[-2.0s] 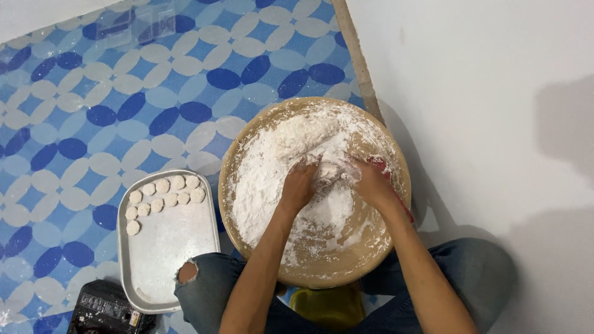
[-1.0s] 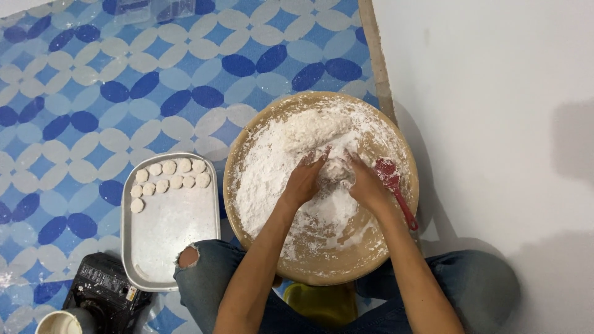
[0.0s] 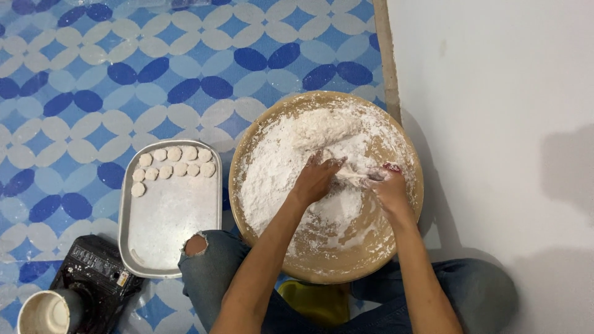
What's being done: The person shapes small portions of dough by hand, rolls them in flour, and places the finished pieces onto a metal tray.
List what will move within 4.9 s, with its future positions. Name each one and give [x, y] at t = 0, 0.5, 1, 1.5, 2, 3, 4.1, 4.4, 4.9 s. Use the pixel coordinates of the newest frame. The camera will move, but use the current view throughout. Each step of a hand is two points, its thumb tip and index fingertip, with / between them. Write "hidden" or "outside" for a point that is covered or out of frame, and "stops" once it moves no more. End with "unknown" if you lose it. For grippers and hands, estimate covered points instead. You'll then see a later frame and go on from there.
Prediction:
smaller lump of dough: [348, 173] [349, 171] [344, 173] [351, 172] [349, 174] [346, 185] [340, 216] [336, 204] [324, 177]
left hand: [333, 181]/[340, 167] [340, 187]/[341, 156] [329, 189]/[347, 157] [339, 176]/[349, 167] [338, 178]/[345, 167] [332, 178]/[328, 168] [324, 180]/[333, 170] [320, 186]/[321, 166] [311, 180]/[307, 155]
right hand: [364, 187]/[366, 178] [360, 198]/[357, 166] [364, 192]/[351, 177] [360, 187]/[358, 184] [376, 201]/[375, 192] [345, 206]/[353, 170] [339, 205]/[341, 168] [337, 203]/[344, 175] [349, 197]/[345, 170]

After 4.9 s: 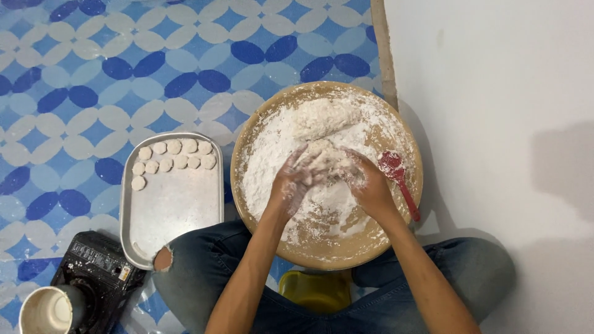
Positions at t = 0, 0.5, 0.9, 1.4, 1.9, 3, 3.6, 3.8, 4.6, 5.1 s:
red plastic spoon: [401, 183] [397, 175] [396, 188] [349, 180] [329, 153] [318, 159] [315, 163] [316, 165] [332, 171] [322, 174]
smaller lump of dough: [328, 159] [299, 134] stops
left hand: [312, 168]/[307, 144] [300, 167]/[290, 142] [288, 152]/[291, 144] [287, 153]/[286, 145] [268, 148]/[275, 143] [252, 142]/[266, 139] [248, 142]/[262, 139] stops
right hand: [350, 183]/[346, 157] [398, 186]/[402, 169] [394, 198]/[397, 181] [352, 195]/[334, 181] [338, 161]/[326, 162] [322, 170]/[313, 170] [319, 174]/[310, 174] [318, 177]/[309, 176] [327, 182]/[321, 179] [319, 185]/[310, 182]

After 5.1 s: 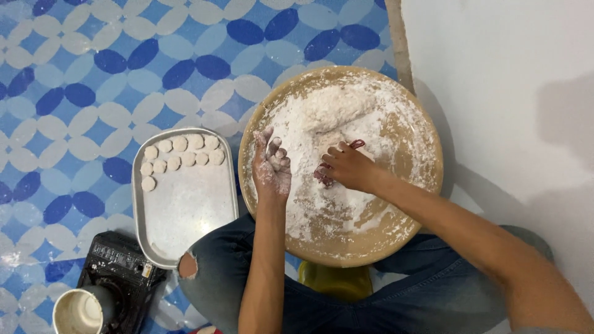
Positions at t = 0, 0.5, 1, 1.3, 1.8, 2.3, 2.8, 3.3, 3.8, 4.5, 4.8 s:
red plastic spoon: [338, 162] [326, 152] [323, 145] [324, 153] [336, 163] [348, 217] [339, 232] [330, 221] [332, 212] [328, 206] [328, 203]
left hand: [258, 138]/[270, 129] [256, 138]/[269, 128] [240, 140]/[270, 123] [237, 141]/[266, 124] [239, 140]/[267, 125] [241, 140]/[268, 127] [241, 142]/[268, 127] [246, 140]/[272, 127] [244, 142]/[271, 128] [249, 145]/[274, 132] [254, 143]/[276, 134]
right hand: [335, 175]/[325, 172] [329, 165]/[326, 168] [329, 160]/[322, 163] [324, 165]/[321, 169] [336, 175]/[329, 174] [359, 235]/[348, 208] [345, 248]/[342, 226] [334, 238]/[333, 215] [329, 226]/[335, 207] [331, 216]/[332, 205] [331, 216]/[330, 195]

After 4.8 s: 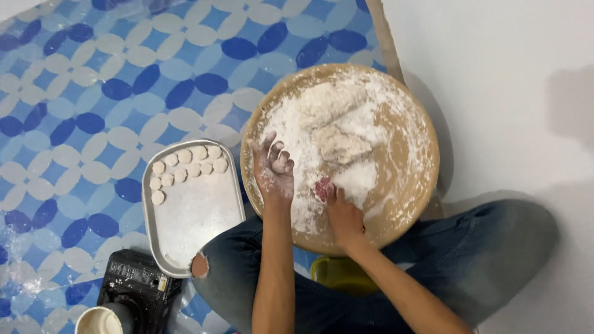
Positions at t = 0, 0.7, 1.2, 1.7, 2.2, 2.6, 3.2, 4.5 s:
red plastic spoon: [331, 199] [347, 187] [352, 183] [361, 178] [370, 170] [381, 161] [419, 167] [419, 167]
left hand: [252, 145]/[272, 134] [342, 169]/[334, 151] [335, 163]/[333, 161] [330, 164]/[332, 161] [323, 171]/[324, 167] [321, 168]/[322, 164] [304, 161]/[306, 157] [315, 155]/[319, 145]
right hand: [336, 210]/[332, 191] [357, 211]/[350, 190] [373, 197]/[353, 179] [383, 185]/[362, 173] [390, 179]/[372, 173] [394, 180]/[376, 157] [371, 178]/[366, 170] [344, 163]/[347, 160]

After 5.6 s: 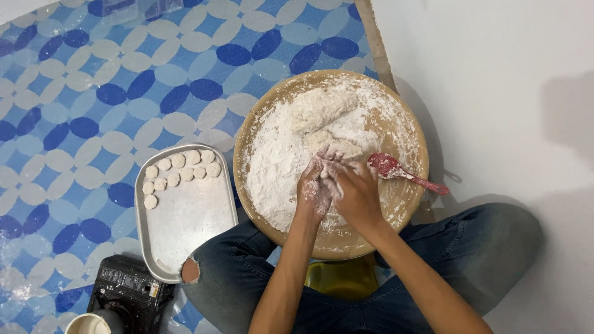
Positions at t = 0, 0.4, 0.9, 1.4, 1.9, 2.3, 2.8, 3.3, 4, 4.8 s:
small dough piece: [324, 172] [335, 166] [346, 167] [334, 166] [342, 176] [339, 172] [333, 166] [329, 176] [335, 177] [343, 168]
left hand: [321, 170]/[325, 161] [331, 162]/[346, 149] [322, 157]/[351, 156] [336, 174]/[328, 157] [338, 188]/[330, 159] [336, 173]/[333, 154] [322, 163]/[328, 156] [322, 157]/[324, 147] [296, 154]/[330, 141] [350, 163]/[348, 157]
right hand: [330, 182]/[329, 175] [348, 185]/[339, 177] [347, 174]/[347, 172] [356, 193]/[336, 164] [348, 189]/[346, 179] [351, 194]/[348, 172] [357, 172]/[354, 155] [358, 174]/[359, 158] [340, 191]/[338, 176] [357, 181]/[351, 168]

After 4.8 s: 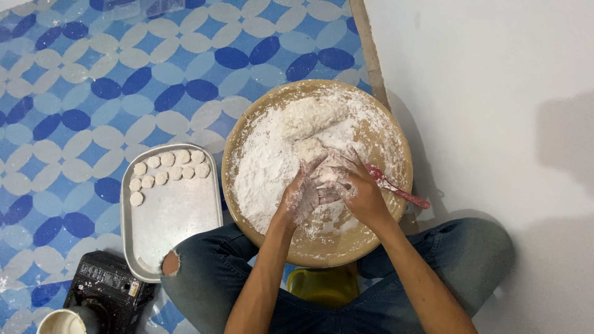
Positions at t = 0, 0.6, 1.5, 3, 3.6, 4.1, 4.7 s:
small dough piece: [328, 175] [323, 171] [351, 174] [302, 192] [316, 188] [335, 175] [333, 171]
left hand: [334, 172]/[333, 165] [311, 173]/[318, 163] [317, 172]/[321, 160] [277, 161]/[318, 149] [285, 163]/[320, 154] [319, 174]/[324, 164] [315, 173]/[325, 163]
right hand: [340, 190]/[335, 177] [347, 189]/[344, 161] [351, 173]/[344, 158] [295, 199]/[286, 159] [312, 192]/[300, 167] [332, 182]/[331, 177] [344, 187]/[340, 174]

